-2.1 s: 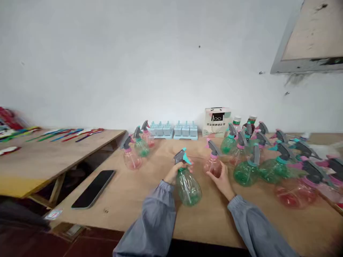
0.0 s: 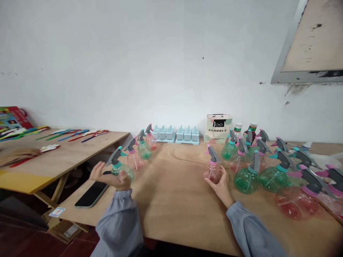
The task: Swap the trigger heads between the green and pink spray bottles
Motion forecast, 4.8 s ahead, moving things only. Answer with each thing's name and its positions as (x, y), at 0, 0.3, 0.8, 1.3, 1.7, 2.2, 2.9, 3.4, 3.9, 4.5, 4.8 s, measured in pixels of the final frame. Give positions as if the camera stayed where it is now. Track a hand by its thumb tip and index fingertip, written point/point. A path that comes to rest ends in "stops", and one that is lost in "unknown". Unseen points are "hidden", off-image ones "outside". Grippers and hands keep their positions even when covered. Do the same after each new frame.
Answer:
pink spray bottle: (213, 169) (208, 171) (204, 175) (193, 178) (193, 181) (197, 183) (195, 182) (195, 180) (184, 167) (162, 161) (160, 159)
green spray bottle: (247, 178) (247, 178) (247, 178) (247, 178) (227, 174) (218, 173) stops
left hand: (123, 163)/(106, 159) (198, 171)/(188, 154) (206, 169)/(195, 153) (191, 163)/(194, 157) (194, 167)/(197, 156) (195, 172)/(196, 164) (191, 167)/(191, 162) (190, 165)/(191, 159) (184, 158)/(179, 156) (167, 152)/(158, 146) (167, 163)/(157, 155)
right hand: (207, 178)/(220, 166) (202, 180)/(213, 168) (201, 183)/(204, 171) (264, 176)/(275, 172) (225, 174)/(236, 166) (214, 176)/(225, 165) stops

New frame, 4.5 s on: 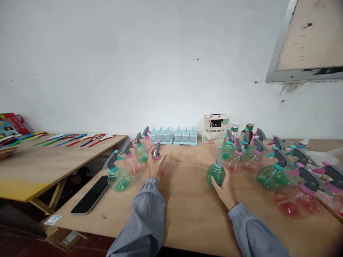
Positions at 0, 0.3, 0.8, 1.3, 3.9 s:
pink spray bottle: (158, 163) (157, 161) (159, 151) (160, 141) (159, 142)
green spray bottle: (216, 173) (215, 172) (213, 174) (212, 174) (187, 188)
pink spray bottle: (236, 159) (236, 159) (236, 159) (236, 159) (217, 171)
left hand: (164, 153)/(155, 148) (165, 164)/(154, 157) unknown

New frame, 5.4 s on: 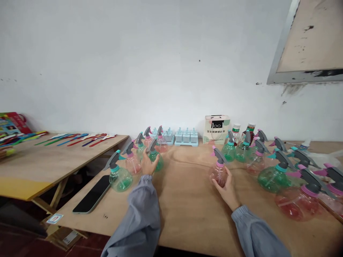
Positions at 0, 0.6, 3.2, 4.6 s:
pink spray bottle: (219, 171) (217, 172) (196, 191) hidden
green spray bottle: (229, 150) (229, 150) (219, 169) (218, 169)

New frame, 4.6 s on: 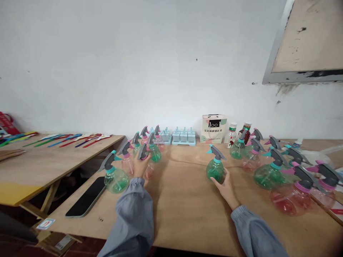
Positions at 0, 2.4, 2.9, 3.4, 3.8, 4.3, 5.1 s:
green spray bottle: (215, 168) (190, 189) (191, 187) (191, 187) (190, 190) (189, 189) (134, 180)
pink spray bottle: (293, 196) (212, 165) stops

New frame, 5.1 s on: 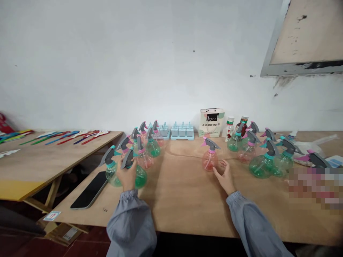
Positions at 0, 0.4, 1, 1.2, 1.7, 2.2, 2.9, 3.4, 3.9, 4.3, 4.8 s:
pink spray bottle: (210, 158) (210, 158) (203, 163) (196, 164) (189, 170) (193, 174) (196, 174) (196, 174) (187, 167) (175, 158) (173, 150)
green spray bottle: (263, 163) (263, 163) (263, 163) (263, 163) (257, 162) (222, 164) stops
left hand: (136, 158)/(130, 158) (138, 162)/(112, 164) (210, 155)/(198, 144) (203, 156)/(197, 146) (189, 156)/(189, 148) (189, 157)/(191, 153) (189, 158)/(190, 155) (191, 158)/(192, 154) (189, 154)/(186, 150) (180, 149)/(173, 142) (178, 153)/(171, 146)
right hand: (213, 168)/(221, 160) (214, 167)/(221, 160) (202, 175)/(206, 162) (232, 162)/(241, 156) (243, 160)/(266, 162) (215, 165)/(228, 158) stops

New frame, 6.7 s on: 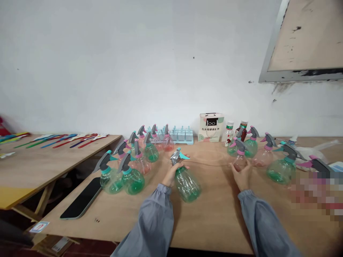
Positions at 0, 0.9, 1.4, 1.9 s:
pink spray bottle: (240, 161) (218, 169) stops
left hand: (184, 163)/(185, 156) (189, 168)/(189, 162) (187, 164)/(187, 160) (185, 162)/(185, 164)
right hand: (230, 162)/(246, 159) (212, 176)/(223, 166) stops

